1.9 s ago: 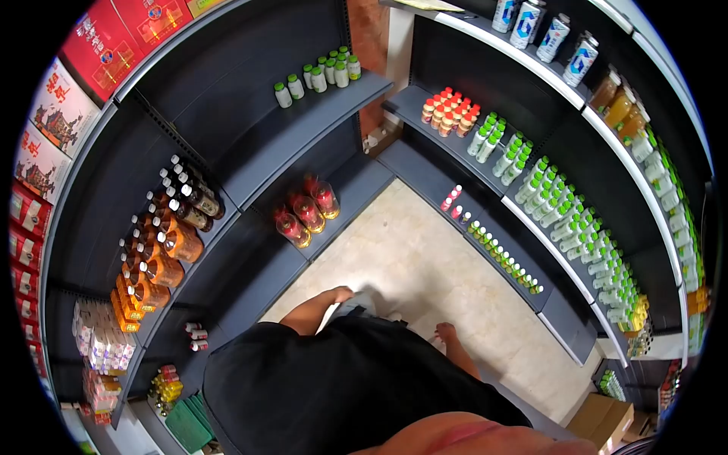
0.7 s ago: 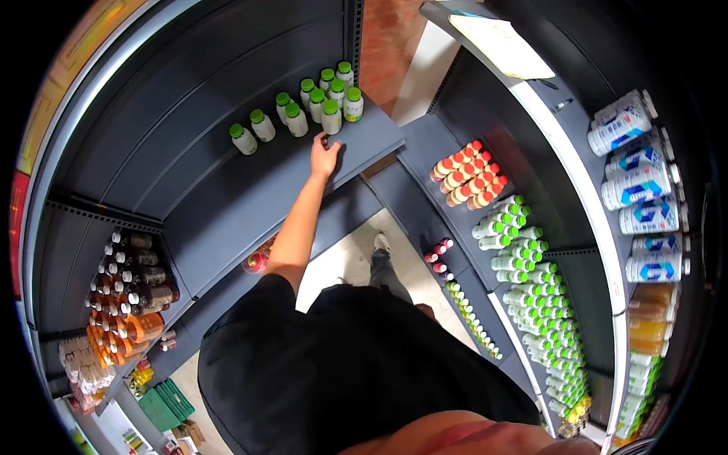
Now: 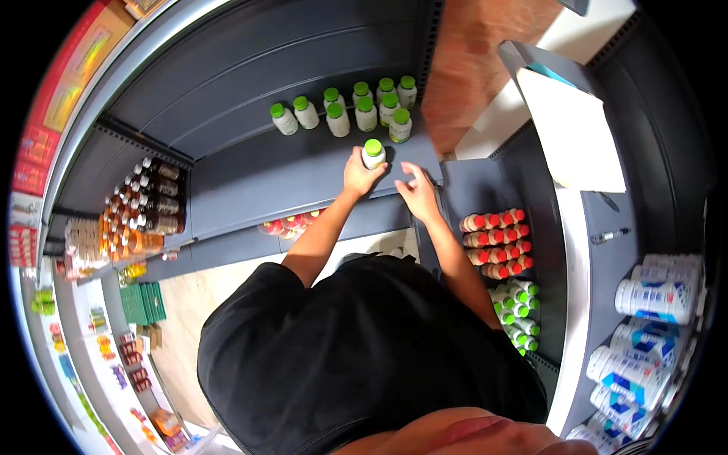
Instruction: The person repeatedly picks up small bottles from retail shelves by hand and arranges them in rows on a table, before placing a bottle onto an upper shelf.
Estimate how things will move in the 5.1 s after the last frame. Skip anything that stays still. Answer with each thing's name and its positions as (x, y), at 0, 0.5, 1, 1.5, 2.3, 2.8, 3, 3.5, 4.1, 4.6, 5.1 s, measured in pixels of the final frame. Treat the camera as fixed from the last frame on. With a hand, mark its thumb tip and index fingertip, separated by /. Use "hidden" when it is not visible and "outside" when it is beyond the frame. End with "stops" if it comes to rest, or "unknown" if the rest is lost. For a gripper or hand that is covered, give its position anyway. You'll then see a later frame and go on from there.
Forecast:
small white bottle with green cap: (373, 155) (365, 205) (323, 282) (278, 324) (226, 368) (229, 379) (231, 389) (230, 436) outside stops
left hand: (386, 166)/(367, 153) (368, 220)/(355, 201) (326, 297)/(323, 283) (286, 335)/(282, 324) (241, 367)/(235, 366) (242, 376)/(241, 377) (242, 384)/(242, 386) (234, 427)/(236, 432) outside outside (224, 416)/(231, 416)
right hand: (398, 183)/(405, 165) (358, 206)/(361, 194) (315, 278)/(325, 275) (267, 322)/(278, 315) (217, 371)/(219, 363) (225, 381)/(228, 377) (227, 389)/(227, 386) (223, 435)/(228, 434) outside outside outside

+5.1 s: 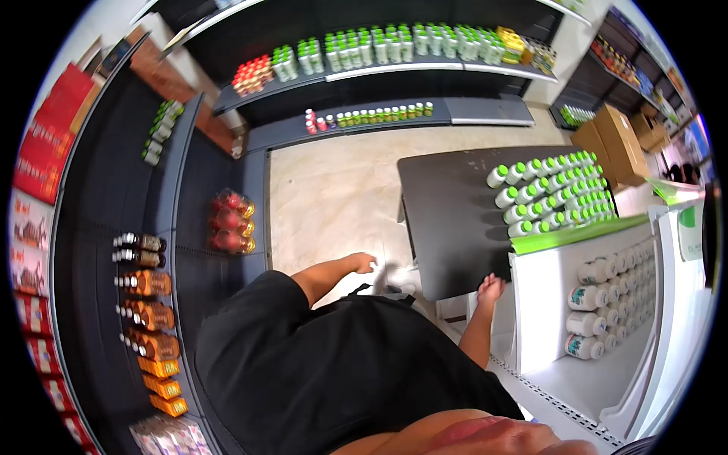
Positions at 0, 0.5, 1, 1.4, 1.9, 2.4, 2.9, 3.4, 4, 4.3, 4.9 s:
small white bottle with green cap: (161, 131) (161, 131) (161, 131) (161, 131) (161, 131) (161, 131) (161, 131) (160, 130) (168, 114) (169, 120) (187, 109)
left hand: (374, 272)/(377, 266) (299, 362)/(299, 361) (311, 362)/(314, 365) (284, 311)/(288, 311) (272, 248)/(275, 248) (234, 168)/(235, 164) (172, 127)/(168, 129) (167, 125)/(160, 137) (177, 114)/(170, 120) (175, 121)/(172, 125) (191, 110)/(185, 115)
right hand: (498, 278)/(499, 276) (383, 304)/(383, 304) (360, 300)/(365, 299) (358, 264)/(358, 266) (324, 219)/(326, 221) (316, 182)/(318, 185) (285, 155)/(287, 157) (281, 130)/(283, 133) (168, 108)/(164, 106) (166, 120)/(165, 118) (185, 110)/(186, 110)

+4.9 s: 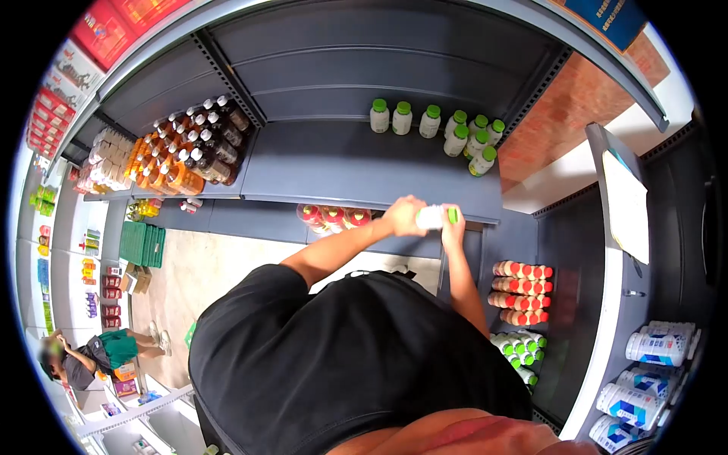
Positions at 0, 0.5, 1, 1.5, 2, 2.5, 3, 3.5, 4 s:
small white bottle with green cap: (437, 216) (360, 325) (302, 354) (254, 361) (238, 363) (224, 371) (203, 417) (187, 447) outside
left hand: (425, 231)/(423, 213) (359, 335)/(359, 326) (315, 357)/(316, 348) (270, 361)/(270, 359) (256, 360)/(260, 358) (239, 368)/(242, 364) (220, 402)/(222, 401) (201, 435)/(208, 436) (197, 446)/(202, 446)
right hand: (441, 208)/(442, 208) (370, 307)/(374, 315) (300, 335)/(312, 336) (257, 345)/(268, 344) (244, 348)/(254, 347) (229, 354)/(236, 351) (204, 405)/(205, 399) (199, 437)/(198, 432) (198, 450)/(203, 450)

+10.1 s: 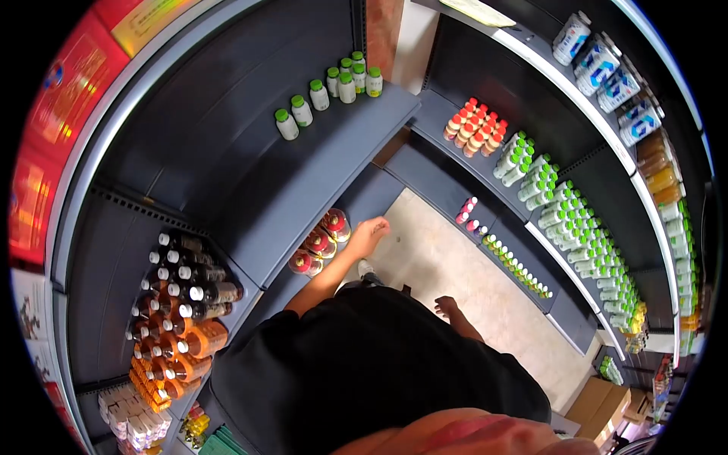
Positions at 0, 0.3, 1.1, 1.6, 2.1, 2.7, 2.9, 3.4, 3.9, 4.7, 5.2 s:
small white bottle with green cap: (347, 89) (347, 89) (356, 90) (364, 109) (390, 138) (419, 268) (422, 288) (401, 351) (421, 374) (468, 448) outside
left hand: (388, 229)/(385, 228) (368, 137)/(365, 133) (369, 90)/(350, 91) (378, 112)/(363, 108) (397, 144)/(382, 136) (434, 266)/(417, 270) (435, 283)/(420, 289) (412, 341)/(401, 353) (424, 362)/(422, 372) (462, 439)/(468, 441) outside
right hand: (435, 299)/(432, 301) (437, 257)/(437, 259) (398, 101)/(398, 99) (363, 110)/(359, 101) (391, 143)/(387, 131) (420, 268)/(414, 262) (424, 290)/(418, 284) (406, 351)/(396, 350) (424, 379)/(417, 380) (473, 450)/(470, 452) outside

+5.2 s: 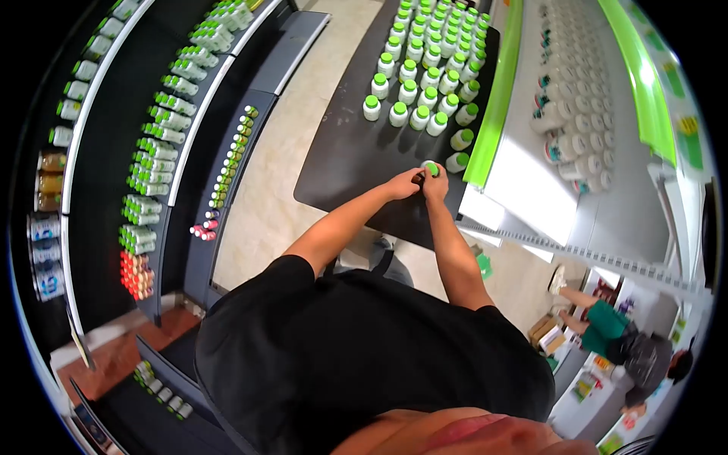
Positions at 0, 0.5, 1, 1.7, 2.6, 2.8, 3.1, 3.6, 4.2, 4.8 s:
small white bottle with green cap: (429, 172) (430, 152) (421, 164) hidden hidden hidden hidden hidden hidden hidden
left hand: (417, 188)/(422, 168) (392, 188)/(394, 179) (294, 314)/(294, 311) (305, 357)/(309, 356) (238, 352)/(242, 352) (210, 347)/(212, 345) (222, 329)/(224, 326) (139, 365)/(144, 374) (135, 360)/(141, 369) (140, 360)/(144, 367)
right hand: (425, 166)/(434, 164) (431, 145)/(437, 146) (402, 185)/(401, 192) (306, 274)/(308, 271) (227, 274)/(230, 272) (225, 265)/(228, 265) (249, 260)/(253, 260) (197, 275)/(201, 273) (144, 341)/(145, 340) (138, 369)/(138, 372)

